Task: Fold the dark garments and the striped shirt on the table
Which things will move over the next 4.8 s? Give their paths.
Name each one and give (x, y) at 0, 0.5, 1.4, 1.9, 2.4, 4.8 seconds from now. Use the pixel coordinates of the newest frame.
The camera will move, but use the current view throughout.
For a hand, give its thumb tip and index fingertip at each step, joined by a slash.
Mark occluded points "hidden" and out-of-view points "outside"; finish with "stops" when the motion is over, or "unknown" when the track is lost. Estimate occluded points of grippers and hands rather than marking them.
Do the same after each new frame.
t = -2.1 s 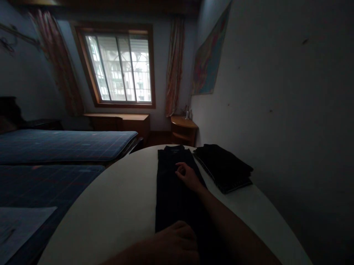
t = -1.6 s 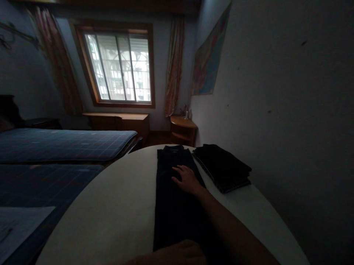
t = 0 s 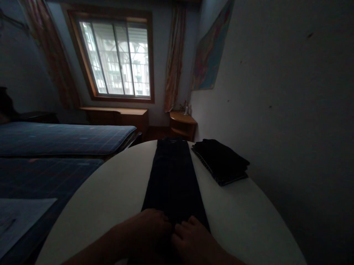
dark navy collared shirt: (174, 184) (174, 184) (173, 184) (173, 184) (173, 184) (172, 193)
left hand: (163, 264)/(162, 247) (164, 264)/outside (167, 261)/outside (163, 260)/outside (163, 256)/(160, 262) (157, 183)/(158, 182)
right hand: (169, 255)/(174, 246) outside (185, 244)/(180, 243) (175, 247)/(164, 240) (173, 251)/(168, 246) unknown

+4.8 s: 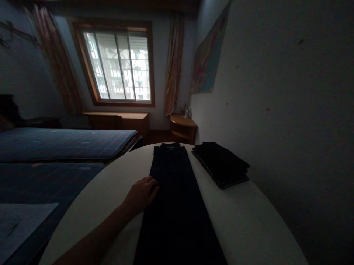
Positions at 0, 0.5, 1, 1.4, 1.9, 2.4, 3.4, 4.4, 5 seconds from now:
left hand: (158, 186)/(159, 186) (161, 193)/(162, 179) stops

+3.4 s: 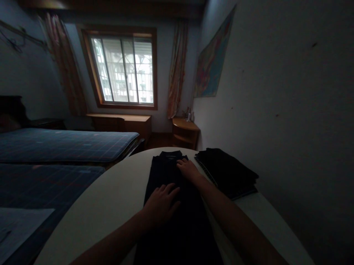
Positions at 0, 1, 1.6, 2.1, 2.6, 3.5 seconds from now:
dark navy collared shirt: (175, 210) (175, 210) (172, 206) (172, 208) (172, 195) (173, 199)
left hand: (179, 204)/(181, 190) (161, 172)/(161, 170) (152, 173)/(151, 172) (151, 188)/(152, 185) (155, 167)/(156, 165) outside/(177, 249)
right hand: (180, 168)/(176, 168) (183, 162)/(184, 157) (189, 171)/(188, 168) (195, 187)/(191, 185) (187, 167)/(185, 166) outside/(180, 247)

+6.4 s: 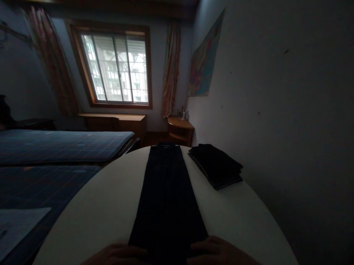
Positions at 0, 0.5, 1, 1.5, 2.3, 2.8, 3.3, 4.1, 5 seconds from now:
dark navy collared shirt: (167, 191) (169, 206) (169, 188) (168, 182) (167, 180) (168, 191) (171, 213) stops
right hand: outside (212, 226)/(204, 219) (185, 154)/(183, 155) (181, 148)/(179, 150) (180, 209)/(172, 197) (184, 229)/(182, 229) (189, 259)/(186, 258) (188, 199)/(184, 200) (187, 205)/(179, 186)

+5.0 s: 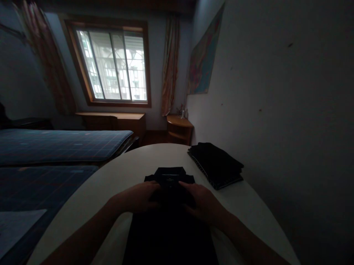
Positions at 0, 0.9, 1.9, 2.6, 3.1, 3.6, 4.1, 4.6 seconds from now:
dark navy collared shirt: (170, 216) (171, 212) (172, 211) (171, 210) (170, 193) stops
left hand: (156, 206)/(164, 196) (160, 177)/(161, 177) (150, 174)/(149, 166) (146, 192)/(143, 176) (146, 178)/(149, 165) (146, 199)/(145, 187) (136, 231)/(143, 218) (135, 234)/(142, 219)
right hand: (186, 206)/(178, 186) (189, 177)/(187, 173) (191, 170)/(189, 163) (192, 190)/(192, 178) (188, 174)/(185, 168) (193, 193)/(193, 184) (206, 229)/(196, 208) (209, 231)/(201, 216)

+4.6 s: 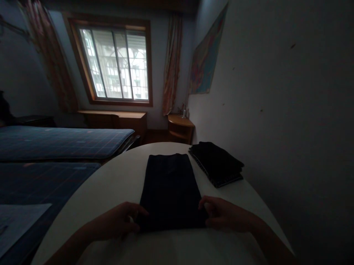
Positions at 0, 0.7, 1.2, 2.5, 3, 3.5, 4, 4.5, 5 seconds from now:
dark navy collared shirt: (171, 190) (171, 191) (171, 191) (176, 212) (174, 211) (174, 210) (174, 208) (172, 190) (172, 185)
left hand: (138, 227)/(144, 214) (140, 223)/(145, 217) (148, 237)/(164, 210) (160, 218)/(169, 208) (166, 184)/(168, 173) (163, 180)/(163, 172) (158, 181)/(160, 175) (158, 155)/(159, 151) (158, 154)/(159, 150)
right hand: (209, 226)/(201, 213) (208, 223)/(201, 214) (189, 244)/(176, 206) unknown

